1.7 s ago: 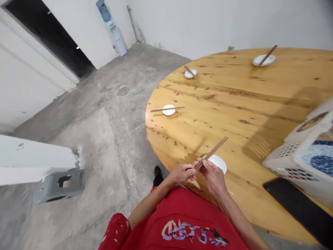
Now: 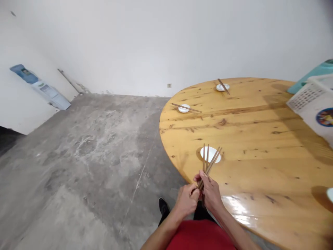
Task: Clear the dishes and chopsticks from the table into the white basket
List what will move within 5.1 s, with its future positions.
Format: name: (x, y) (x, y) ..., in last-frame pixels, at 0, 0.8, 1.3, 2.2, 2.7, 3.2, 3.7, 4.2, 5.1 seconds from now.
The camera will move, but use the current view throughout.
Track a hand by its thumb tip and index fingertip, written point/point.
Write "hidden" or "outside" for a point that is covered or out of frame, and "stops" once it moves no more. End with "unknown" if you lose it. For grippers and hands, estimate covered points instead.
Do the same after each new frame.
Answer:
bunch of wooden chopsticks: (208, 168) (198, 131) (191, 123) (173, 110) (180, 106) (199, 90) (198, 85) (203, 89) (205, 93)
pair of wooden chopsticks: (223, 86) (223, 86) (223, 86) (223, 86) (223, 86) (223, 86) (223, 86) (231, 83) hidden
left hand: (199, 191)/(198, 197) (164, 139)/(165, 143) (146, 123)/(146, 126) (173, 102)/(176, 101) (176, 102)/(174, 103) (183, 92)/(180, 95) (214, 75)/(218, 76) (221, 77)/(221, 80) (191, 91)/(193, 96)
right hand: (199, 169)/(197, 177) (187, 127)/(187, 129) (182, 119)/(179, 125) (171, 109)/(169, 108) (179, 103)/(176, 104) (195, 83)/(190, 88) (200, 82)/(200, 85) (201, 84)/(195, 88) (204, 87)/(197, 90)

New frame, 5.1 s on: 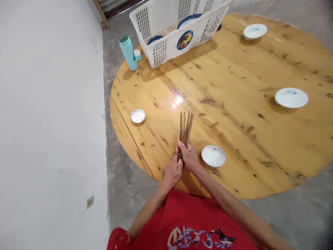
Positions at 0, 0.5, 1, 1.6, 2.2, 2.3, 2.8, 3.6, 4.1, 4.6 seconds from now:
bunch of wooden chopsticks: (184, 135) (183, 150) (200, 155) (277, 169) (291, 183) (295, 187) outside outside outside outside
small white saucer: (138, 116) (138, 116) (138, 116) (140, 115) (209, 150) (209, 150) (207, 150) (209, 150) (207, 150) (255, 149)
white dish with grey pattern: (213, 156) (213, 156) (213, 156) (213, 156) (213, 156) (213, 156) (210, 152) (211, 151) (208, 152) (265, 153)
left hand: (181, 160)/(181, 155) (196, 149)/(196, 142) (175, 138)/(165, 129) (138, 121)/(140, 121) (199, 148)/(200, 150) (199, 148)/(199, 148) (202, 148)/(198, 144) (205, 154)/(204, 145) (205, 154)/(203, 146) (265, 160)/(254, 149)
right hand: (179, 141)/(178, 150) (177, 150)/(177, 152) (184, 149)/(186, 155) (238, 165)/(235, 174) (254, 177)/(249, 184) (260, 181)/(254, 188) (309, 196)/(292, 200) (317, 209)/(310, 216) (332, 216)/(313, 219) outside

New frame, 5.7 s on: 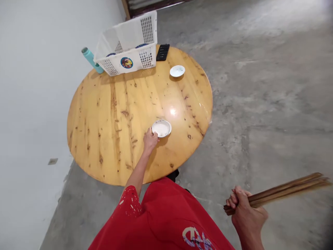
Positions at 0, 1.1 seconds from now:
bunch of wooden chopsticks: (278, 192) (329, 90)
small white saucer: (161, 128) (168, 119)
white dish with grey pattern: (161, 129) (172, 118)
white dish with green pattern: (162, 129) (171, 120)
left hand: (156, 133)/(157, 129) (171, 121)/(166, 121)
right hand: (232, 183)/(237, 192) (288, 103)/(290, 112)

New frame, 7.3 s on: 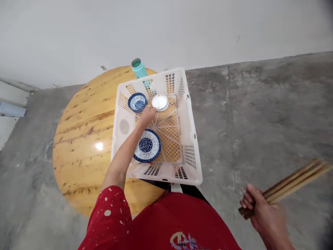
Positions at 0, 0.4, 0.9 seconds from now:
bunch of wooden chopsticks: (284, 188) (239, 129) (168, 140)
left hand: (154, 108)/(154, 108) (112, 131)/(111, 124) (90, 201)/(93, 194)
right hand: (244, 180)/(253, 191) (201, 160)/(206, 164) (165, 144)/(165, 148)

